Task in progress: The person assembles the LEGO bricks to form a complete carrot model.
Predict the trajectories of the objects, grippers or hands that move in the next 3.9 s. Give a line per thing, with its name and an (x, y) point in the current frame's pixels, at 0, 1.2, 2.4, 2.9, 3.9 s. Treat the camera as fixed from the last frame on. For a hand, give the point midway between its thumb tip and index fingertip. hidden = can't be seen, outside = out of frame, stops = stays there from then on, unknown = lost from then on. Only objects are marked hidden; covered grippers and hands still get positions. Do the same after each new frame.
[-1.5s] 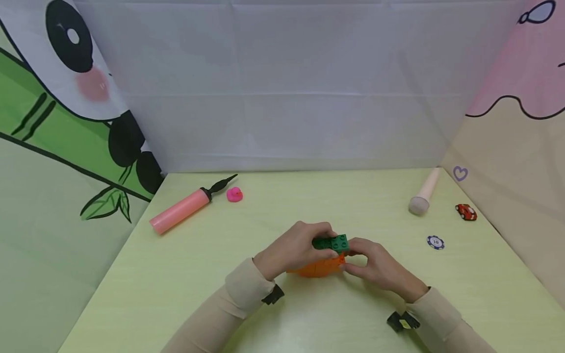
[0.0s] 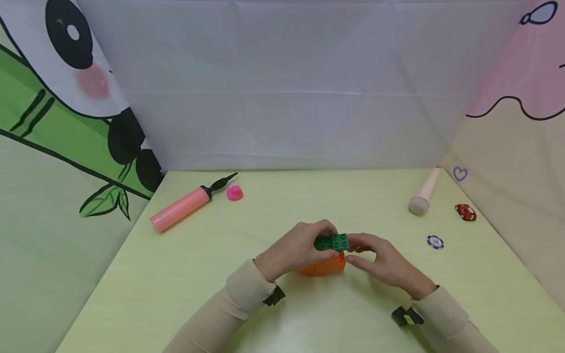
left hand: (329, 246) (316, 248) (317, 248) (316, 248) (240, 261)
right hand: (335, 249) (332, 244) (331, 246) (323, 249) (322, 245)

